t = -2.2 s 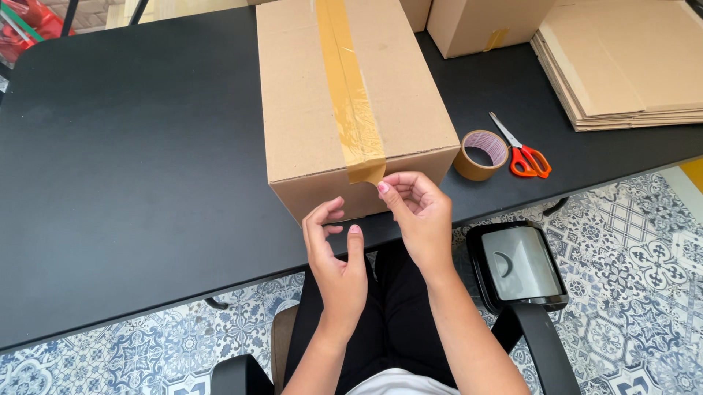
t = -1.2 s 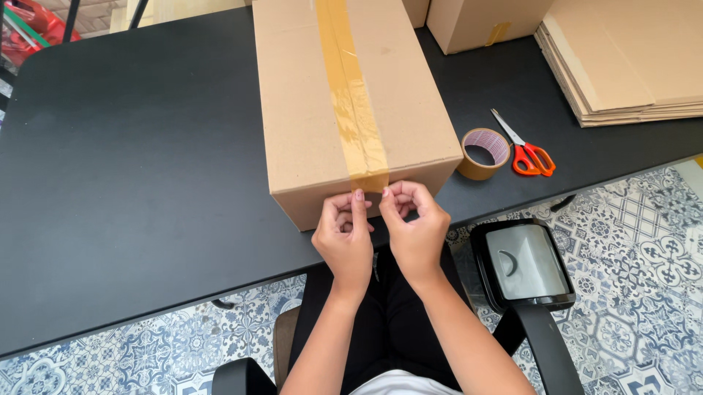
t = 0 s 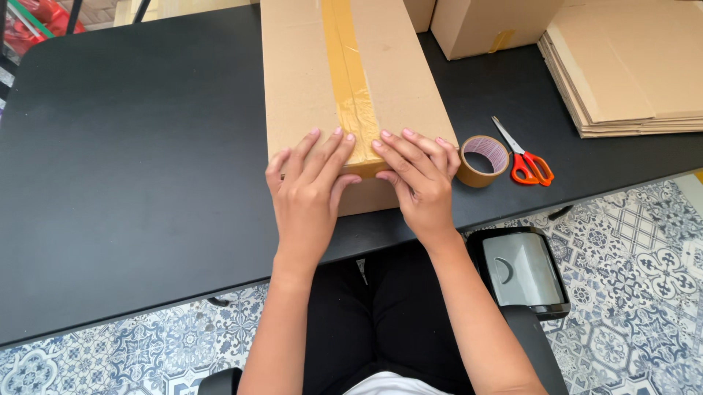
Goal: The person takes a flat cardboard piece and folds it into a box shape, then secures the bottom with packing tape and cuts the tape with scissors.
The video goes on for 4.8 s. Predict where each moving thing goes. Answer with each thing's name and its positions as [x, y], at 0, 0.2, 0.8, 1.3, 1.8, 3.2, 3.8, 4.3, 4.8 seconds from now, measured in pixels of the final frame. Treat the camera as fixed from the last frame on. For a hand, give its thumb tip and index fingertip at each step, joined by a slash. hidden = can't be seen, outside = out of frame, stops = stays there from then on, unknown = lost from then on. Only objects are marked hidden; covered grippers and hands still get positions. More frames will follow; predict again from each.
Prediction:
brown cardboard box: [354, 104] [346, 101] [312, 108] [356, 111] [292, 127] [339, 117] [339, 131] [340, 129] [342, 141]
roll of brown packing tape: [481, 161] [481, 161] [481, 161] [481, 161] [481, 161] [481, 161] [481, 161] [481, 161] [502, 141]
left hand: [362, 176]/[350, 137] [345, 176]/[349, 139] [285, 207]/[267, 167] [353, 205]/[312, 152] [317, 239]/[232, 220] [329, 124]/[291, 68] [324, 75]/[301, 3] [337, 115]/[330, 86] [339, 130]/[332, 101]
right hand: [373, 172]/[375, 143] [401, 164]/[397, 142] [400, 133]/[383, 148] [415, 98]/[416, 98] [295, 130]/[322, 57] [388, 163]/[378, 131] [394, 171]/[377, 142] [471, 147]/[472, 130] [508, 158]/[513, 163]

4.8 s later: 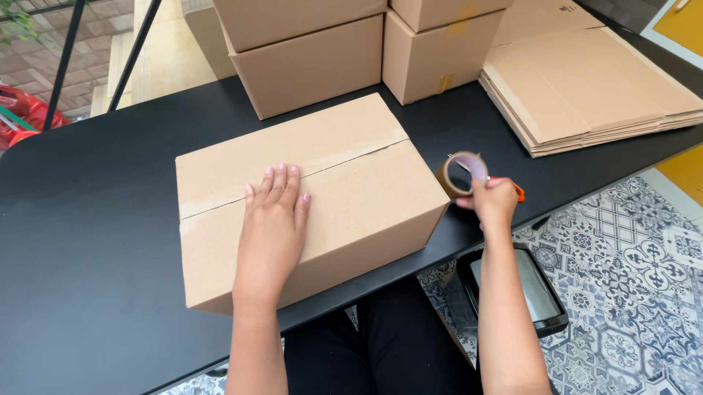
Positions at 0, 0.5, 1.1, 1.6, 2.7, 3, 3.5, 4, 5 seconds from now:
brown cardboard box: [313, 203] [306, 216] [307, 208] [307, 208] [307, 208] [307, 208] [307, 208] [307, 208] [317, 206]
roll of brown packing tape: [462, 176] [322, 129] [281, 155] [260, 156] [231, 184] [225, 183] [227, 184] [202, 188] [415, 121]
left hand: [307, 197]/[298, 170] [296, 201]/[279, 167] [219, 168]/[247, 167] [212, 181]/[227, 182] [165, 226]/[175, 229] [169, 227]/[179, 229] [195, 225]/[208, 230] [159, 222]/[107, 171] [213, 233]/[173, 169]
right hand: [472, 189]/[479, 192] [356, 116]/[342, 103] [315, 155]/[268, 142] [277, 166]/[247, 118] [236, 186]/[174, 165] [227, 188]/[165, 172] [230, 197]/[163, 174] [226, 197]/[156, 170] [442, 112]/[401, 81]

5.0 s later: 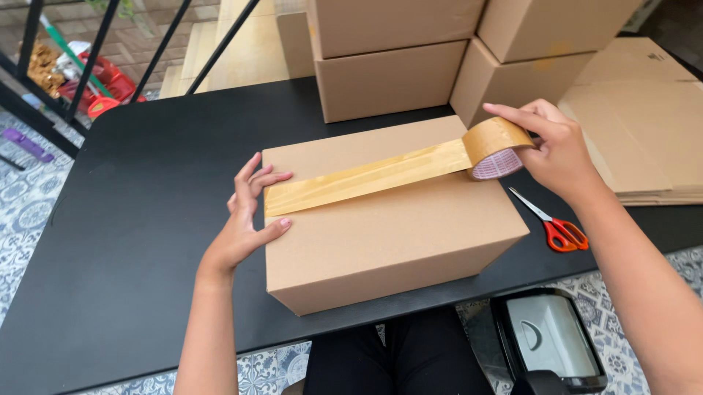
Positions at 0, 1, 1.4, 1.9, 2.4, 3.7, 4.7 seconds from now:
brown cardboard box: [387, 214] [377, 213] [373, 217] [373, 217] [372, 218] [361, 217] [377, 209]
roll of brown packing tape: [497, 148] [488, 155] [490, 157] [517, 174] [504, 183] [507, 186] [516, 171]
left hand: [294, 223]/[266, 158] [405, 204]/[327, 177] [441, 202]/[364, 168] unknown
right hand: [528, 144]/[493, 107] [504, 149]/[497, 121] [512, 148]/[500, 115] [530, 161]/[513, 139] [511, 173]/[498, 151] [516, 175]/[509, 149] [540, 221]/[549, 200]

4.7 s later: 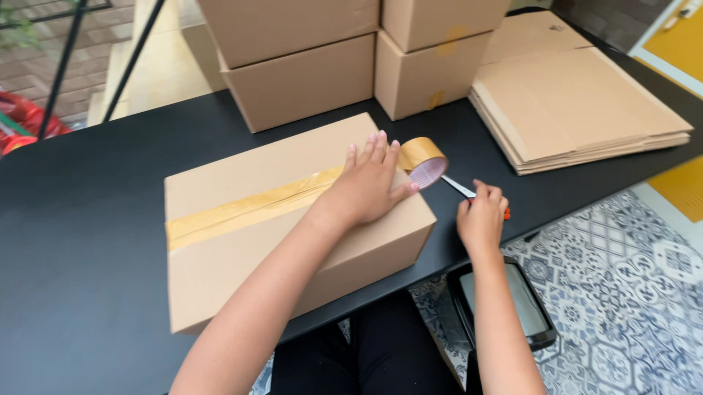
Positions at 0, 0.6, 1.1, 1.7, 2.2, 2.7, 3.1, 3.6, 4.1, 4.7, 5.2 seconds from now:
roll of brown packing tape: [423, 162] [428, 159] [437, 140] [441, 139] [444, 140] [448, 119] [504, 119] [488, 182] [434, 189] stops
orange-handled scissors: [477, 199] [478, 198] [497, 225] [436, 198] [439, 200] [449, 205] [450, 204] [454, 207] stops
left hand: [419, 189]/[396, 144] [438, 144]/[440, 132] [433, 125]/[439, 102] [437, 123]/[435, 99] [437, 126]/[436, 103] [440, 115]/[437, 90] [505, 113]/[499, 86] [498, 186]/[496, 168] [459, 190]/[460, 197] [446, 206]/[424, 181] [441, 195]/[401, 155]
right hand: [468, 202]/[473, 181] [496, 213]/[496, 198] [504, 246]/[491, 228] [439, 208]/[437, 222] [444, 212]/[440, 220] [456, 222]/[449, 227] [459, 214]/[463, 213] [505, 182]/[499, 181] [479, 182]/[477, 174] [404, 154]/[402, 161] [400, 157]/[397, 154]

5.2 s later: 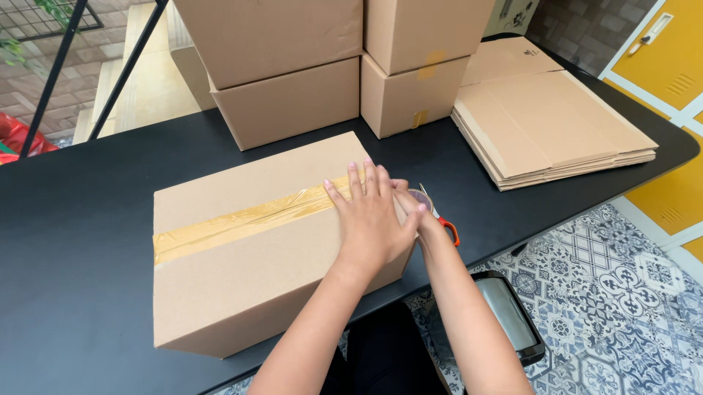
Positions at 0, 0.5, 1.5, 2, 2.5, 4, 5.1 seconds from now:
brown cardboard box: [280, 244] [247, 248] [278, 250] [286, 237] [324, 200] outside outside
left hand: [418, 209]/[380, 171] [342, 308]/[358, 297] [303, 323]/[289, 296] [284, 329]/[243, 287] [306, 303]/[272, 251] outside outside
right hand: [381, 173]/[379, 170] [375, 195]/[365, 180] [335, 294]/[359, 260] [339, 309]/[367, 254] [379, 282]/[420, 220] outside outside

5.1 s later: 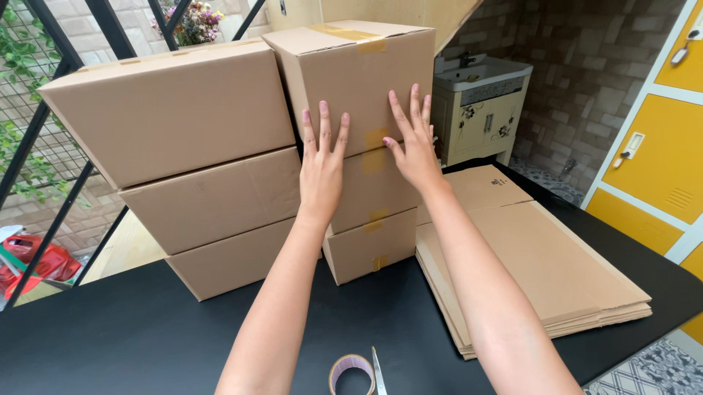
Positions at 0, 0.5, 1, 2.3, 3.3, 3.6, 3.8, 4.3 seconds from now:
brown cardboard box: [360, 88] [360, 89] [376, 135] stops
flat cardboard piece: [533, 252] [533, 252] [533, 252] [505, 244] [557, 299] [582, 328] [582, 335] [626, 375]
left hand: [331, 159]/[346, 115] [329, 160]/[344, 116] [426, 231]/[425, 202] [476, 290]/[458, 280] [463, 293]/[456, 291] [472, 301]/[467, 298] [477, 302]/[471, 299] [505, 320]/[504, 321]
right hand: [385, 136]/[389, 93] [382, 139]/[396, 96] [480, 215]/[501, 196] [522, 315]/[546, 329] outside outside outside outside

